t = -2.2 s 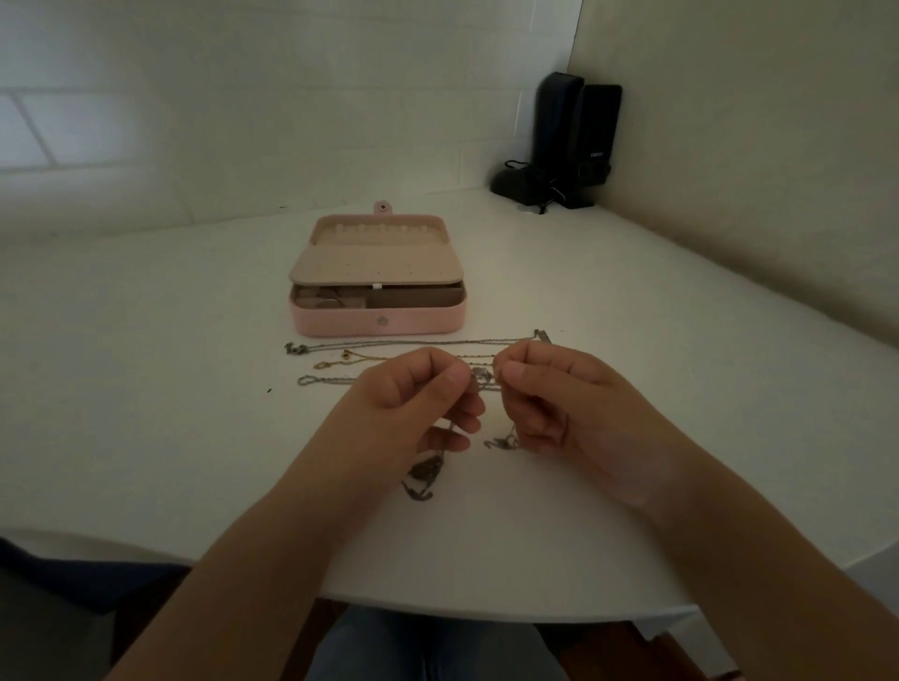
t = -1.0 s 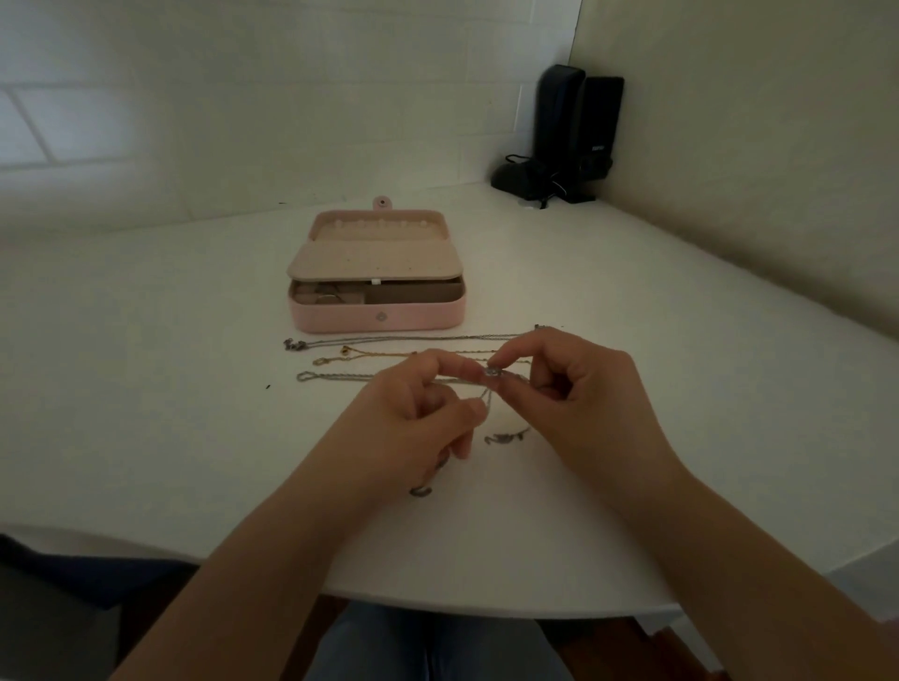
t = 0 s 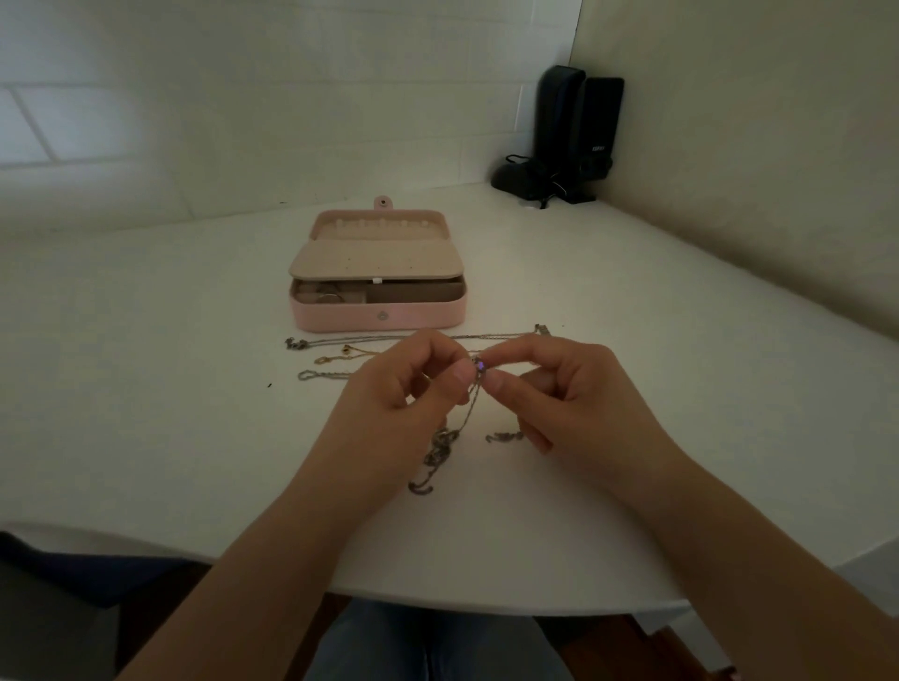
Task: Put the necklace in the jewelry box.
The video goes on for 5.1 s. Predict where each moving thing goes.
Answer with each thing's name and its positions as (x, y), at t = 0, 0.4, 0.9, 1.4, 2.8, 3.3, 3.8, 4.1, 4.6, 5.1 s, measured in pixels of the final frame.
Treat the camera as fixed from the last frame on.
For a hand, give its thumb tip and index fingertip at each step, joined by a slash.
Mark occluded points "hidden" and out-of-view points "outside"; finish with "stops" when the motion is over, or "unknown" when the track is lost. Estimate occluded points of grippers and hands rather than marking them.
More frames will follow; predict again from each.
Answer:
tangled silver necklaces with purple pendant: (479, 371) (486, 375) (475, 366) (476, 365) (487, 374) (493, 361) (500, 363) (496, 365) (497, 375) (495, 374)
left hand: (468, 360)/(474, 378) (473, 359)/(478, 380) (459, 343)/(466, 370) (464, 344)/(470, 374) (462, 358)/(481, 391) (476, 357)/(476, 362) (453, 366)/(461, 371) (499, 382)/(513, 364) (449, 366)/(459, 404) (482, 367)/(498, 377)
right hand: (480, 371)/(467, 366) (485, 388)/(501, 392) (514, 360)/(520, 373) (473, 384)/(485, 385) (498, 368)/(488, 384) (504, 355)/(499, 371) (510, 356)/(509, 372) (510, 361)/(504, 374) (510, 368)/(492, 382) (510, 368)/(506, 388)

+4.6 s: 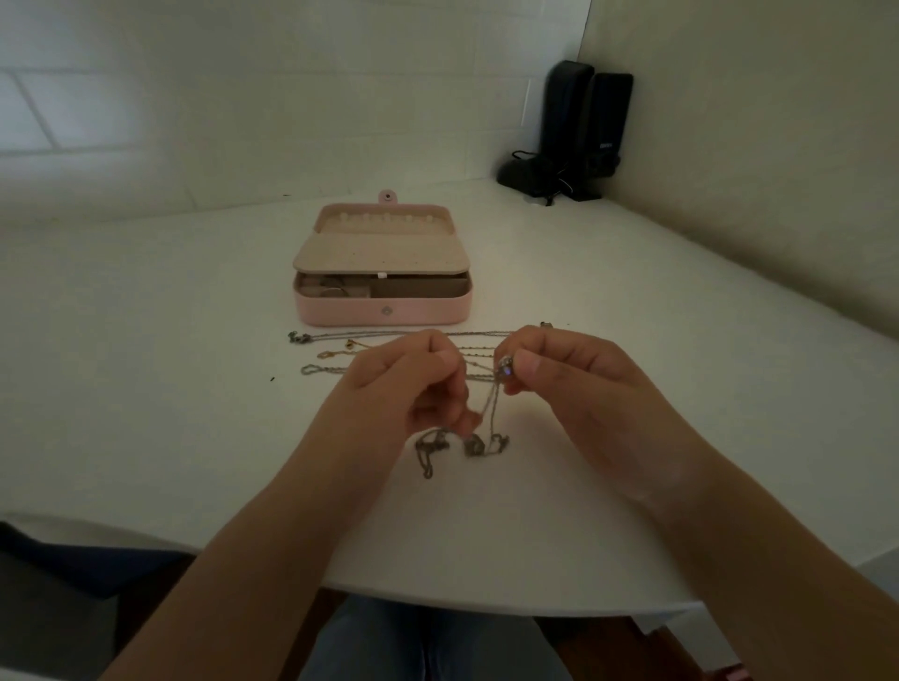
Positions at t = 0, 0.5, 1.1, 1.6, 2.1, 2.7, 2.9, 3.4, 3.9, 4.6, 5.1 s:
tangled silver necklaces with purple pendant: (504, 372) (502, 371) (500, 381) (499, 377) (497, 346) (501, 337) (510, 334) (525, 345) (586, 379) (535, 354) (564, 383)
left hand: (455, 362)/(465, 402) (489, 365)/(506, 374) (494, 366)/(498, 381) (474, 367)/(493, 399) (429, 320)/(470, 362) (396, 313)/(398, 311) (371, 304)/(384, 316) (350, 292)/(363, 310) (429, 339)/(443, 324) (390, 364)/(413, 348) (512, 419)/(523, 425)
right hand: (518, 366)/(499, 380) (518, 365)/(514, 386) (510, 372)/(502, 396) (514, 375)/(500, 393) (560, 307)/(554, 328) (648, 283)/(644, 293) (660, 283)/(655, 296) (666, 288)/(652, 298) (691, 288)/(679, 300) (678, 288)/(676, 311) (653, 286)/(654, 310)

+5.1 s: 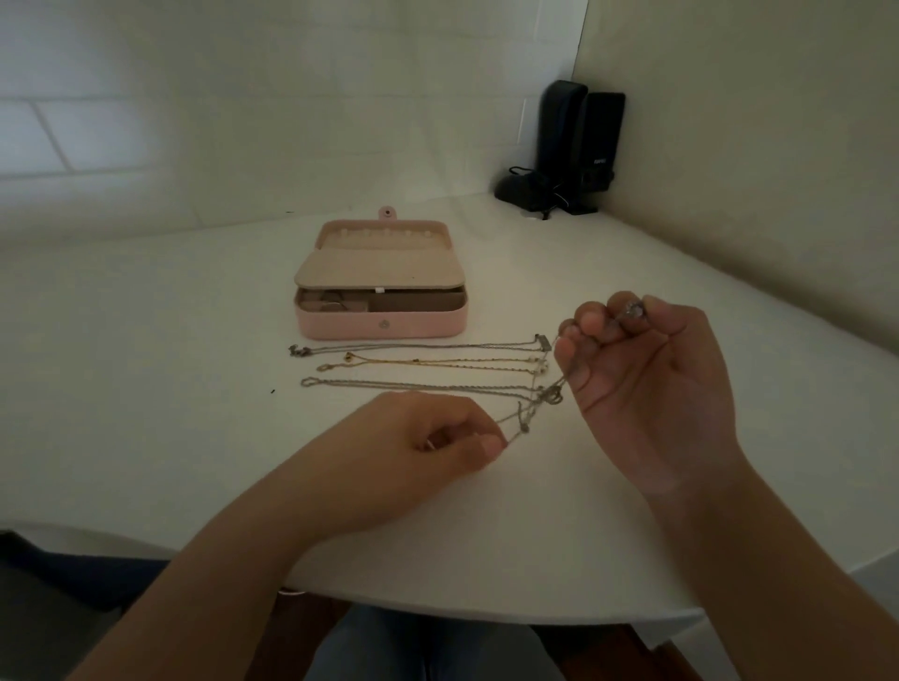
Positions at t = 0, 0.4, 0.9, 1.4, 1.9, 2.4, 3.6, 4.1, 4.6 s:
tangled silver necklaces with purple pendant: (551, 395) (560, 388) (546, 326) (529, 357) (519, 362) (509, 368) (507, 366) stops
left hand: (502, 430)/(513, 436) (569, 402)/(572, 396) (498, 342)/(518, 367) (392, 299)/(410, 331) (468, 327)/(463, 332) (502, 366)/(507, 370) (498, 361)/(511, 366) (483, 350)/(499, 357) (495, 361)/(499, 368)
right hand: (635, 301)/(634, 325) (634, 298)/(616, 315) (626, 303)/(627, 327) (541, 347)/(530, 369) (528, 356)/(512, 370) (521, 363)/(511, 387) (511, 359)/(513, 381) (510, 358)/(514, 374) (501, 366)/(503, 362)

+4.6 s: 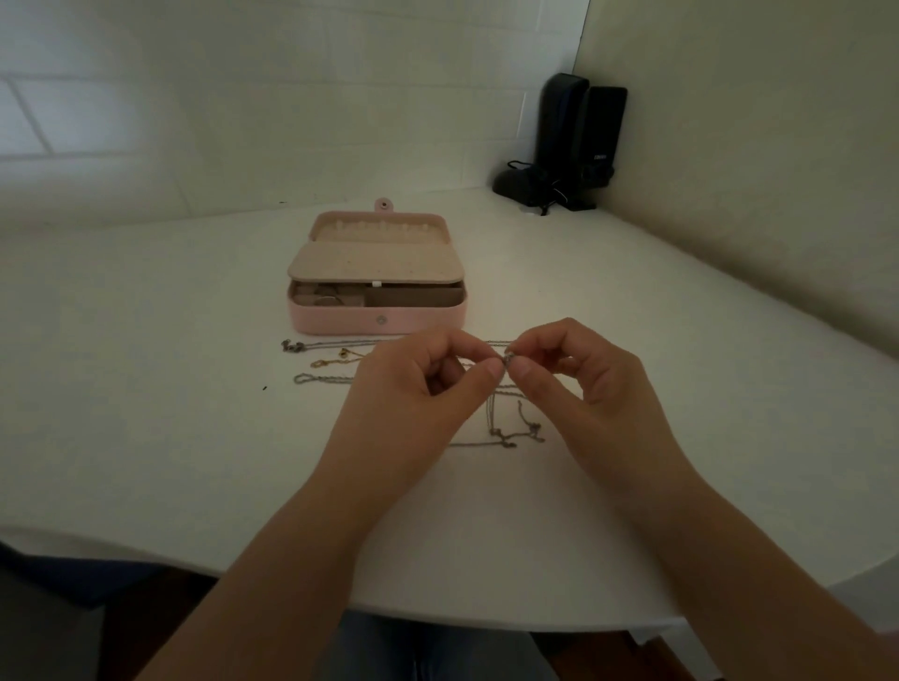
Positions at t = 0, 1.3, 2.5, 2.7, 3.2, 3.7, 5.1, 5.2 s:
tangled silver necklaces with purple pendant: (507, 361) (511, 371) (511, 368) (513, 363) (508, 366) (516, 378) (496, 369) (507, 361)
left hand: (498, 360)/(502, 367) (497, 356)/(505, 370) (494, 357)/(507, 374) (490, 361)/(496, 379) (503, 361)/(503, 369) (516, 387)/(517, 383) (488, 348)/(505, 371) (480, 339)/(504, 365)
right hand: (504, 365)/(506, 361) (525, 365)/(511, 386) (529, 362)/(509, 383) (525, 370)/(515, 378) (521, 356)/(511, 382) (534, 359)/(528, 346) (503, 367)/(503, 375) (510, 364)/(509, 373)

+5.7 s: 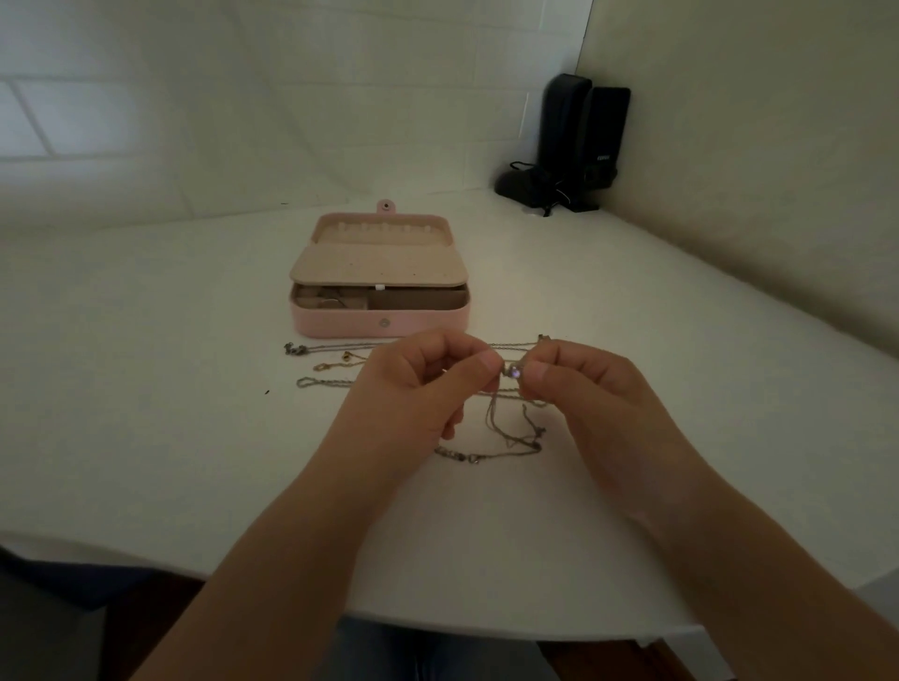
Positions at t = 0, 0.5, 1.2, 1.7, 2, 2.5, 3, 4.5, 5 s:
tangled silver necklaces with purple pendant: (511, 374) (517, 368) (521, 363) (528, 370) (528, 373) (530, 383) (518, 380) (559, 354) (562, 362)
left hand: (491, 355)/(502, 371) (502, 364)/(506, 385) (521, 372)/(529, 361) (515, 363)/(519, 367) (516, 363)/(518, 361) (518, 367)/(518, 377) (474, 346)/(493, 368) (488, 346)/(518, 374) (520, 351)/(528, 363)
right hand: (528, 373)/(516, 395) (528, 373)/(513, 388) (533, 367)/(523, 386) (537, 375)/(525, 391) (536, 376)/(526, 389) (539, 385)/(518, 403) (530, 383)/(518, 398) (564, 357)/(559, 385) (564, 363)/(562, 391)

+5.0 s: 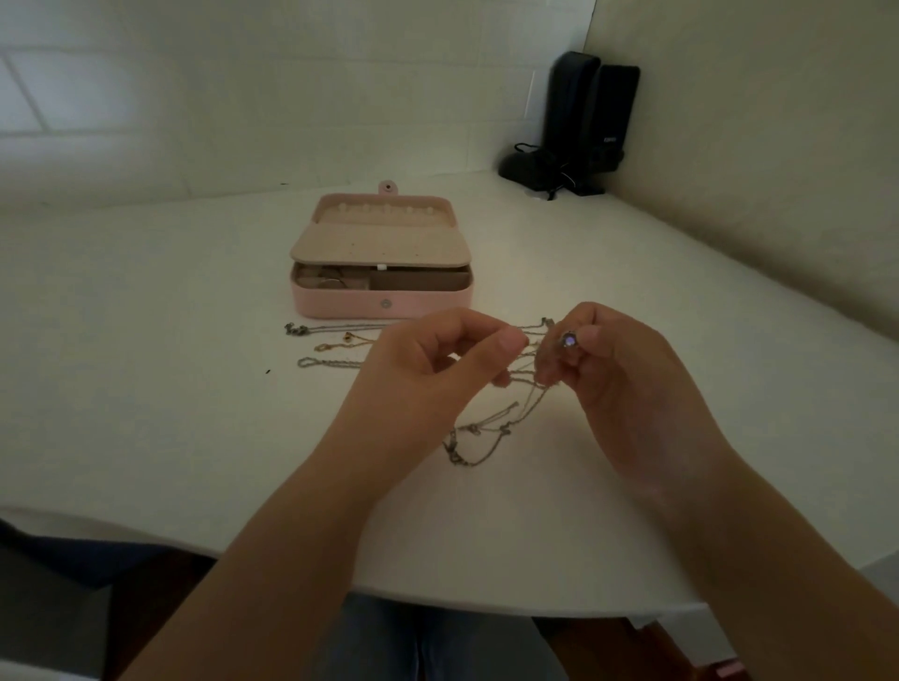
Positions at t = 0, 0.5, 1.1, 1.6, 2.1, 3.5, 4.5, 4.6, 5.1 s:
tangled silver necklaces with purple pendant: (567, 341) (537, 340) (498, 317) (504, 342) (522, 367) (504, 356) (514, 334) stops
left hand: (525, 329)/(532, 342) (530, 344)/(546, 322) (487, 310)/(515, 314) (496, 336)/(514, 356) (512, 358)/(533, 380) (509, 334)/(504, 349) (533, 347)/(531, 311) stops
right hand: (568, 343)/(566, 370) (538, 330)/(566, 360) (516, 351)/(497, 363) (543, 340)/(533, 368) (535, 340)/(538, 369) (497, 375)/(499, 388) (545, 352)/(537, 373) (542, 342)/(532, 358) (536, 340)/(527, 341)

